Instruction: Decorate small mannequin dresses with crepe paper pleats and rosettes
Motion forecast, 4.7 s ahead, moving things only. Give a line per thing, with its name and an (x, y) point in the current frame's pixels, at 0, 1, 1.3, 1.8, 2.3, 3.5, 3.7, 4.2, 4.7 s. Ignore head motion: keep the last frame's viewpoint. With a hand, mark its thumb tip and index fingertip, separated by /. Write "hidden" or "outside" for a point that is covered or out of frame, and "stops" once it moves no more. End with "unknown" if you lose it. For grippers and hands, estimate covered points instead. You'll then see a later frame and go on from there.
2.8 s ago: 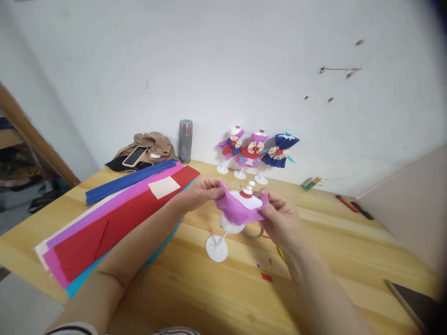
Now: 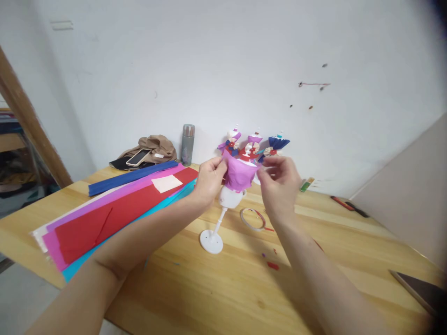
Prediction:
small white mannequin on a stand: (230, 196) (224, 186) (228, 185) (234, 189) stops
small piece of purple crepe paper: (240, 174) (234, 168) (237, 167) (244, 169) (248, 168) (253, 169) (252, 168) stops
left hand: (232, 157)/(228, 172) (226, 160)/(225, 167) (229, 160)/(227, 169) (223, 152)/(221, 155) (237, 155)/(228, 167) (239, 176)/(244, 177) (239, 180)/(243, 178) (237, 176)/(238, 184) (231, 167)/(230, 166)
right hand: (260, 167)/(264, 164) (231, 183)/(230, 183) (221, 186)/(229, 178) (237, 192)/(230, 178) (239, 189)/(233, 178) (235, 185)/(232, 177) (236, 191)/(234, 179) (236, 190)/(237, 181) (239, 189)/(229, 169)

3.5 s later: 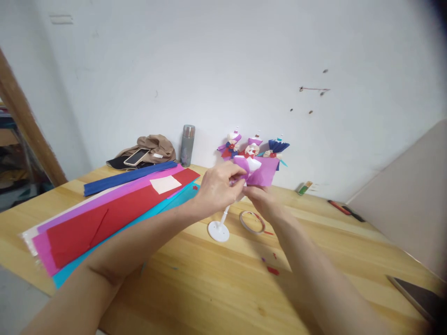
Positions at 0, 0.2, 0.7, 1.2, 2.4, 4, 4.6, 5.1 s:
small piece of purple crepe paper: (255, 171) (254, 171) (253, 171) (254, 168) (246, 168) (245, 170) stops
left hand: (240, 179)/(246, 180) (240, 182)/(244, 180) (238, 178)/(240, 187) (233, 169)/(232, 168) (239, 172)/(235, 174) (241, 175)/(237, 180) (241, 175)/(236, 180) (244, 178)/(238, 182)

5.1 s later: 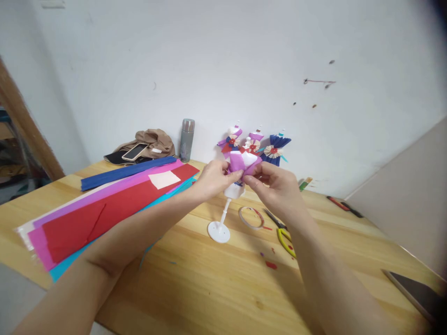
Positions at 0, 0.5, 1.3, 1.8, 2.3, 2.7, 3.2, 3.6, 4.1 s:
small white mannequin on a stand: (232, 190) (234, 190) (241, 181) (242, 178) (232, 182) stops
small piece of purple crepe paper: (243, 165) (244, 164) (241, 157) (252, 155) (242, 162) stops
left hand: (244, 173)/(238, 177) (241, 178)/(239, 179) (240, 175)/(251, 172) (237, 170)/(239, 170) (240, 174)/(238, 175) (237, 171)/(234, 173) (230, 174)/(229, 174) (230, 166)/(231, 166) (231, 174)/(237, 167)
right hand: (243, 176)/(247, 180) (243, 176)/(247, 181) (238, 174)/(239, 169) (247, 168)/(245, 166) (233, 174)/(233, 171) (234, 173)/(234, 171) (235, 172)/(234, 171) (234, 173)/(233, 170) (232, 176)/(235, 170)

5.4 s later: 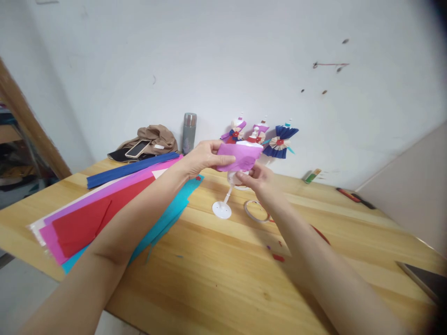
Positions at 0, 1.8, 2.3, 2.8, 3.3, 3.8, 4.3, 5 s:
left hand: (240, 160)/(236, 154) (240, 164)/(236, 167) (239, 165)/(238, 165) (237, 158)/(235, 159) (240, 166)/(237, 160) (238, 168)/(235, 161) (240, 170)/(236, 162) (248, 169)/(238, 165)

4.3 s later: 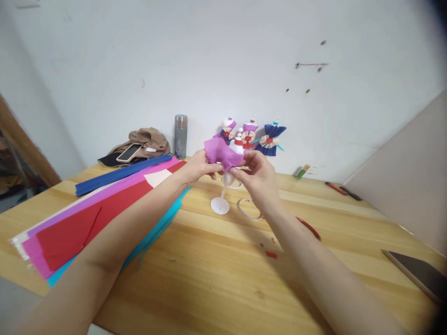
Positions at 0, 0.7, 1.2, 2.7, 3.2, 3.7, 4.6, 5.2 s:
small piece of purple crepe paper: (224, 154) (230, 161) (229, 158) (235, 159) (233, 159) (234, 156) (239, 158) (237, 162)
left hand: (229, 170)/(225, 162) (236, 169)/(227, 166) (231, 167)/(226, 162) (234, 158)/(229, 156) (227, 164)/(223, 160) unknown
right hand: (226, 168)/(239, 160) (242, 162)/(248, 170) (239, 165)/(246, 165) (238, 157)/(241, 164) (231, 164)/(237, 164) (229, 162)/(235, 161) (229, 162)/(238, 163) (226, 161)/(237, 166)

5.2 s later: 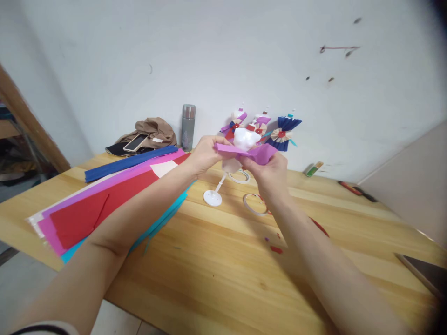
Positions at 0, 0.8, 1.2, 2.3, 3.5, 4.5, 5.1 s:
right hand: (236, 152)/(247, 158) (235, 153)/(244, 149) (235, 152)/(243, 149) (241, 152)/(247, 151) (252, 148)/(253, 149) (261, 143)/(265, 149) (260, 144)/(260, 144)

